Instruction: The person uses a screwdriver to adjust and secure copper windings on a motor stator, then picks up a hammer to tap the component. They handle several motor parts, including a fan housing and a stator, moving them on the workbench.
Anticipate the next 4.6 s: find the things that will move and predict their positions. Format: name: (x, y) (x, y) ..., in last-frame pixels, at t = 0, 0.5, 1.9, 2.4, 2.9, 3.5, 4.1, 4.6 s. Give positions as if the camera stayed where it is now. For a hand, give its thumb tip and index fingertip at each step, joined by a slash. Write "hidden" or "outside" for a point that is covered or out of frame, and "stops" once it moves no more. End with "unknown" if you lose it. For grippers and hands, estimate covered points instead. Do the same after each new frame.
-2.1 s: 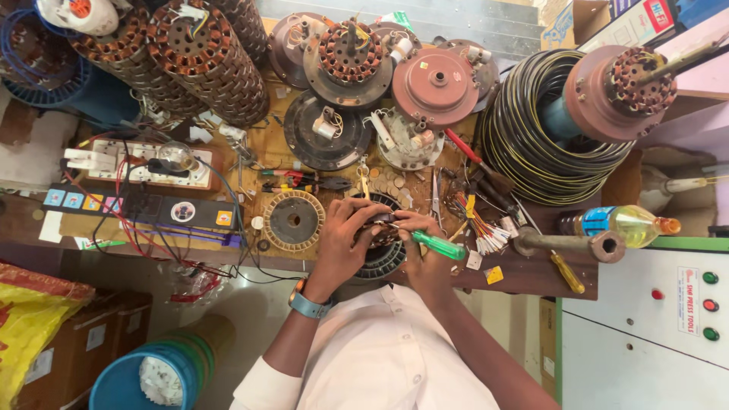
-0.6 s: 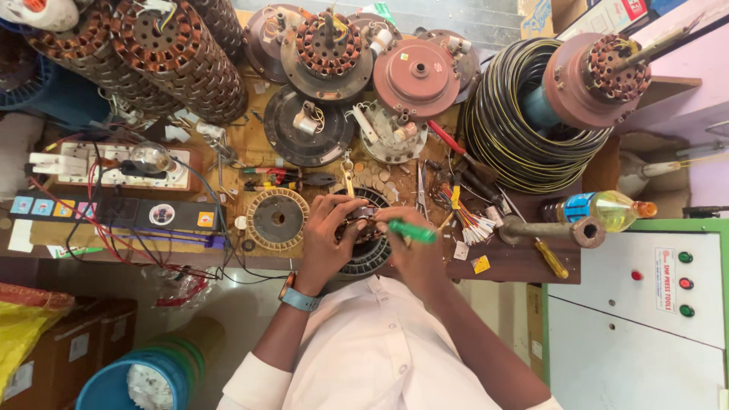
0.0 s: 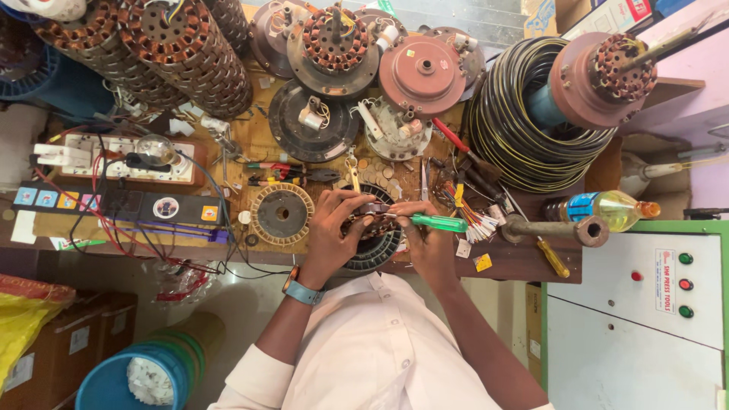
green-handled screwdriver: (433, 221) (460, 217) (465, 222) (434, 203) (421, 203) (424, 221) (442, 216) (446, 223)
left hand: (367, 220)/(370, 197) (377, 234)/(372, 196) (350, 236)/(395, 204) (368, 220)/(385, 176) (375, 225)/(384, 188) (380, 226)/(385, 199) (381, 220)/(386, 195) (385, 228)/(385, 203)
right hand: (398, 217)/(399, 214) (435, 215)/(432, 213) (431, 223)/(429, 219) (399, 207)/(399, 205) (391, 210)/(391, 202) (396, 221)/(393, 214) (406, 218)/(406, 213) (415, 224)/(414, 219)

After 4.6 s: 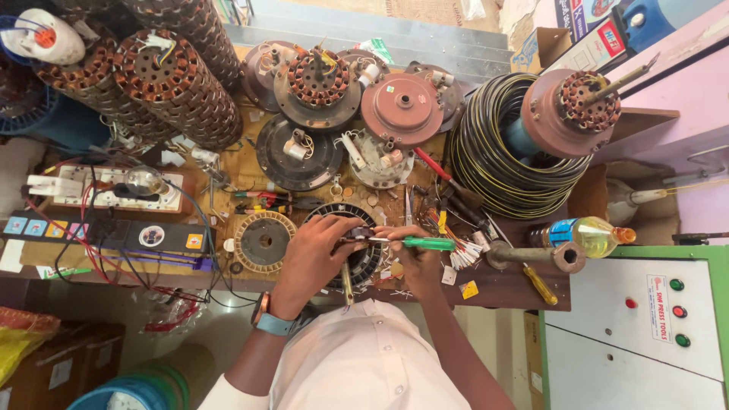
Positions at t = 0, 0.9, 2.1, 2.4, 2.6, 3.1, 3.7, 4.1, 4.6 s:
green-handled screwdriver: (421, 243) (386, 253) (416, 243) (398, 239) (395, 230) (402, 228) (404, 243) (406, 237) (385, 243)
left hand: (359, 247)/(359, 222) (343, 242)/(343, 223) (356, 250)/(352, 226) (348, 244)/(343, 220) (348, 240)/(348, 214) (361, 255)/(354, 221) (356, 250)/(353, 223) (357, 249)/(350, 223) (359, 244)/(349, 222)
right hand: (391, 243)/(390, 238) (361, 246)/(360, 237) (380, 242)/(384, 240) (366, 240)/(367, 234) (368, 235)/(369, 226) (371, 235)/(373, 231) (367, 242)/(370, 239) (370, 240)/(371, 236) (361, 244)/(360, 236)

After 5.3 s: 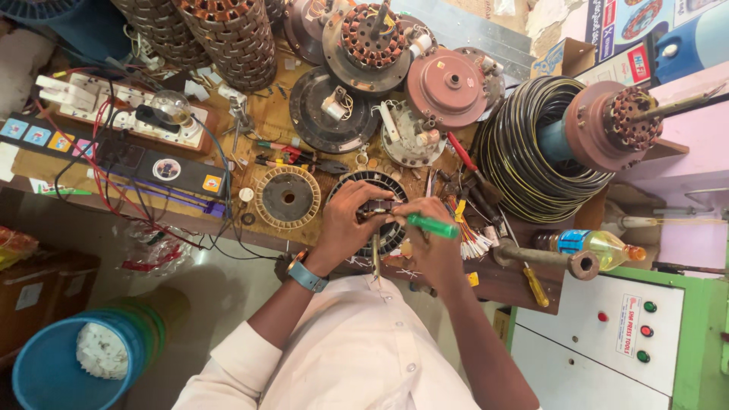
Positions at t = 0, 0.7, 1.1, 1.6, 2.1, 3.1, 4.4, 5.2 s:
green-handled screwdriver: (428, 224) (451, 206) (434, 210) (418, 229) (445, 213) (430, 216) (422, 220) (456, 217)
left hand: (390, 220)/(386, 196) (374, 217)/(370, 196) (374, 218)/(370, 193) (383, 216)/(391, 198) (386, 201)/(394, 183) (372, 226)/(376, 196) (378, 214)/(391, 189) (382, 220)/(391, 199)
right hand: (398, 220)/(400, 212) (415, 204)/(415, 202) (401, 212)/(401, 204) (395, 220)/(396, 211) (410, 208)/(410, 204) (397, 218)/(398, 211) (394, 213)/(395, 207) (420, 212)/(421, 212)

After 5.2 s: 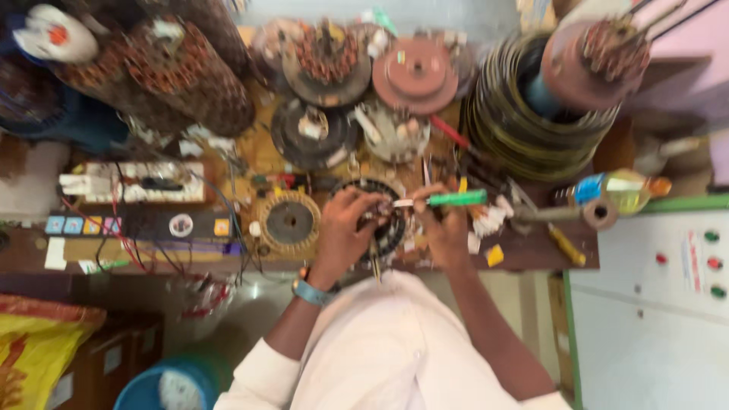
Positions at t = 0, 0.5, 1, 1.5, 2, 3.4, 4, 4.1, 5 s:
green-handled screwdriver: (450, 199) (430, 210) (405, 222) (382, 231) (395, 227) (415, 217) (404, 224) (399, 227) (411, 222)
left hand: (379, 221)/(381, 199) (369, 227)/(363, 202) (375, 225)/(377, 199) (377, 226)/(381, 200) (379, 225)/(383, 200) (372, 231)/(370, 198) (375, 227)/(377, 200) stops
right hand: (414, 204)/(415, 203) (394, 217)/(395, 212) (382, 223)/(385, 215) (383, 224)/(386, 215) (399, 223)/(398, 216) (390, 221)/(390, 212) (394, 224)/(394, 217) (392, 226)/(392, 219) (403, 219)/(400, 214)

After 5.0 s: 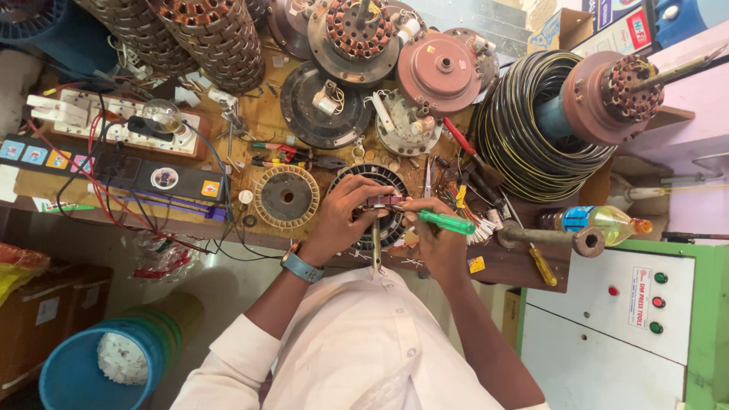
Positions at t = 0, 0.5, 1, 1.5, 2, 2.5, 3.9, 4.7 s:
green-handled screwdriver: (441, 220) (475, 212) (463, 214) (449, 215) (431, 226) (467, 218) (412, 198) (412, 198)
small dark metal hammer: (483, 190) (483, 190) (483, 190) (483, 190) (483, 190) (483, 190) (483, 190) (516, 211)
left hand: (383, 214)/(390, 189) (393, 219)/(401, 192) (371, 211)/(372, 186) (381, 215)/(383, 188) (377, 218)/(383, 191) (373, 232)/(381, 203) (372, 264)/(352, 204) (382, 240)/(352, 165)
right hand: (405, 214)/(404, 209) (433, 204)/(432, 202) (401, 213)/(401, 206) (396, 216)/(395, 207) (388, 218)/(390, 214) (437, 237)/(444, 234) (496, 204)/(502, 181) (533, 200)/(532, 194)

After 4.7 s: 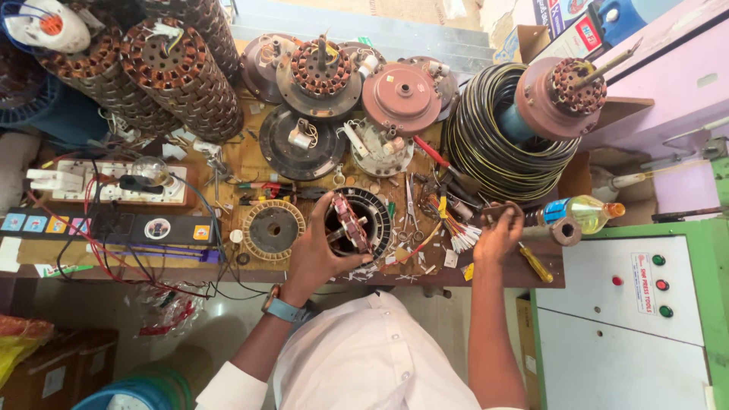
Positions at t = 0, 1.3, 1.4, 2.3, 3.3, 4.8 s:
copper-wound stator with shaft: (351, 224) (367, 229) stops
small dark metal hammer: (496, 214) (375, 225) (378, 212) (386, 229) (385, 218) (378, 204)
left hand: (369, 259)/(330, 192) (372, 263)/(347, 194) (361, 257)/(349, 193) (361, 254)/(347, 192) (373, 263)/(347, 191) (355, 250)/(347, 189)
right hand: (512, 202)/(509, 197) (379, 219)/(388, 221) (378, 215)/(387, 216) (376, 220)/(385, 221) (372, 217)/(377, 213) (368, 208)/(382, 212)

